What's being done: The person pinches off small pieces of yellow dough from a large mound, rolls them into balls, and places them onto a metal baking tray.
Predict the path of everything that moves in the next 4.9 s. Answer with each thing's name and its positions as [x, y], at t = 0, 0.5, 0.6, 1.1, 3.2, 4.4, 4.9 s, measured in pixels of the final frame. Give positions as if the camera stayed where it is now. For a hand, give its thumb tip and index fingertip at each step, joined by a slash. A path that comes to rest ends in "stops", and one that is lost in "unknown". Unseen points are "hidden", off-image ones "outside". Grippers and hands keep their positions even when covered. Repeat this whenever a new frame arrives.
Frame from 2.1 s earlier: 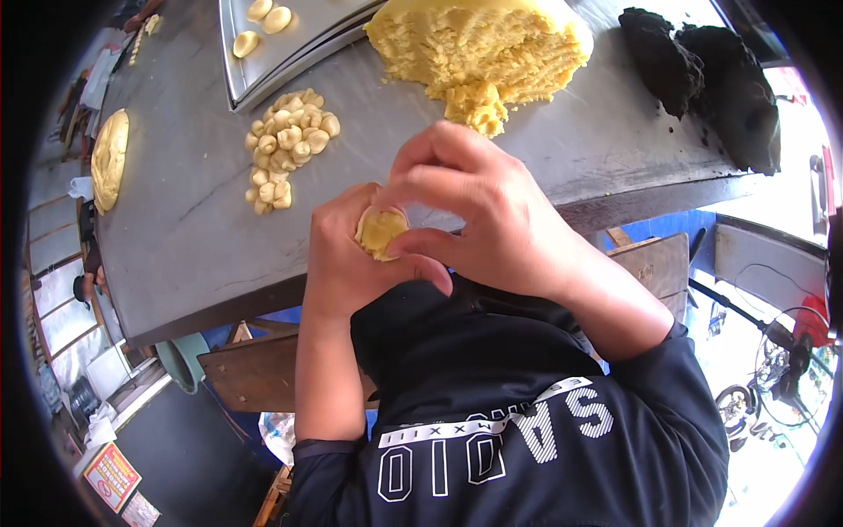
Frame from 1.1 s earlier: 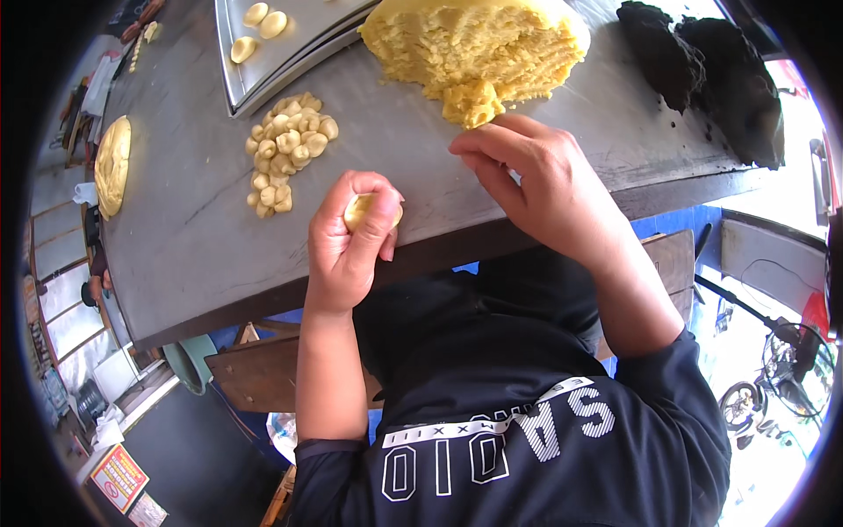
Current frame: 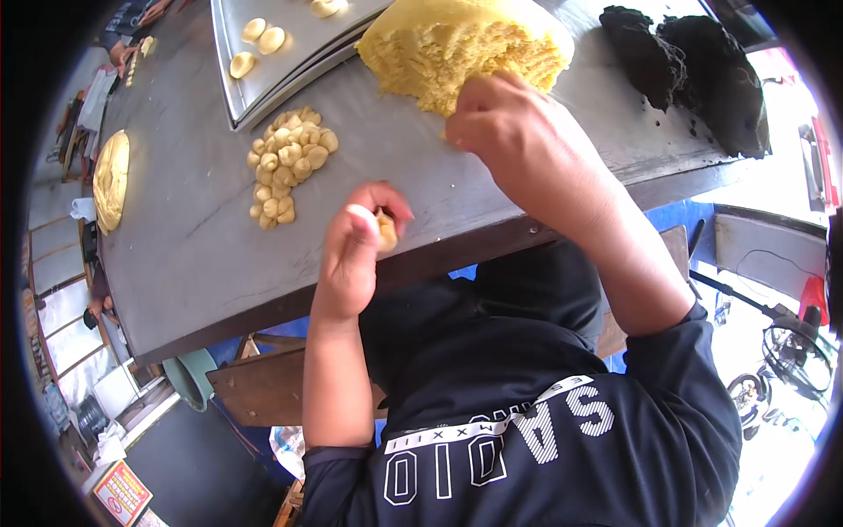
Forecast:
filled pale dough ball: [382, 232] [372, 235] [370, 236] hidden [387, 232] [240, 33] [240, 33]
small pale dough piece: hidden hidden hidden hidden hidden [229, 231] [350, 232]
pinch of yellow filling: hidden hidden hidden [490, 145] [475, 127] [485, 152] [499, 160]
left hand: [376, 213]/[394, 244] [343, 245]/[363, 259] [366, 226]/[375, 246] [403, 211]/[399, 160] [390, 186]/[375, 193] [239, 227]/[230, 216] [364, 242]/[345, 212]
right hand: [473, 142]/[459, 125] [536, 122]/[519, 97] [518, 130]/[499, 110] [516, 148]/[505, 133] [494, 157]/[474, 143] [491, 173]/[492, 151] [503, 171]/[504, 150]

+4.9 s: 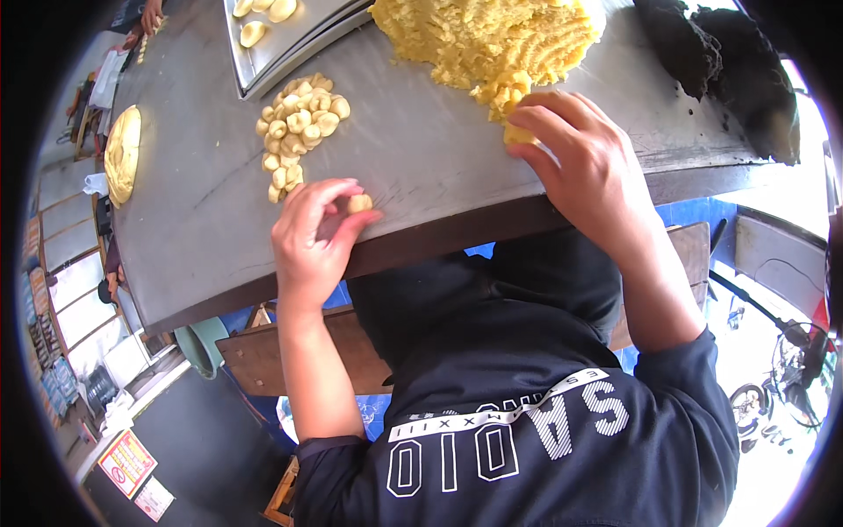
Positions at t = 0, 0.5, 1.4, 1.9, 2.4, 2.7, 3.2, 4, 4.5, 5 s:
small pale dough piece: [358, 203] [362, 203] [370, 203] [382, 161] [401, 213] [405, 222] [407, 222] [399, 206] [380, 201] [358, 195]
pinch of yellow filling: [519, 133] [518, 140] [515, 152] [400, 153] [402, 207] hidden hidden hidden hidden hidden
pinch of yellow filling: hidden hidden hidden hidden hidden hidden hidden hidden [491, 112] [558, 75]
left hand: [374, 214]/[354, 182] [429, 110]/[394, 125] [353, 200]/[342, 199] [354, 179]/[349, 130] [462, 224]/[414, 188] [462, 230]/[418, 198] [446, 218]/[417, 186] [436, 188]/[413, 181] [375, 180]/[373, 192] [317, 166]/[365, 195]
right hand: [523, 145]/[525, 122] [498, 143]/[510, 126] [528, 163]/[518, 137] [429, 184]/[415, 161] [439, 237]/[402, 200] [424, 204]/[374, 153] [415, 203]/[380, 146] [424, 199]/[431, 172] [510, 134]/[499, 120] [580, 83]/[557, 60]

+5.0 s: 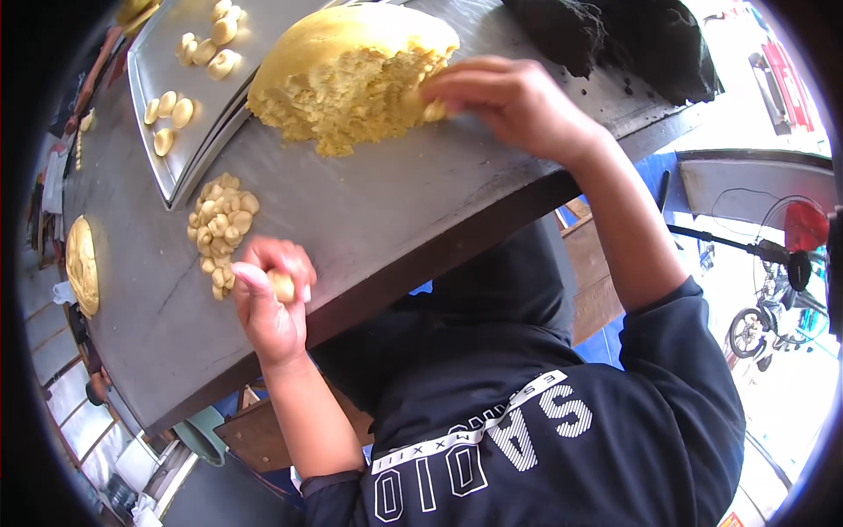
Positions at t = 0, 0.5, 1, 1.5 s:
small pale dough piece: [279, 286] [280, 281] [321, 249] [318, 266]
pinch of yellow filling: [432, 109] [427, 135] [396, 165] [366, 197]
left hand: [235, 275]/[288, 281] [263, 277]/[282, 262] [303, 246]/[285, 204] [315, 262]/[300, 230]
right hand: [456, 108]/[427, 96] [446, 155]/[425, 130] [342, 188]/[349, 180] [391, 205]/[372, 189]

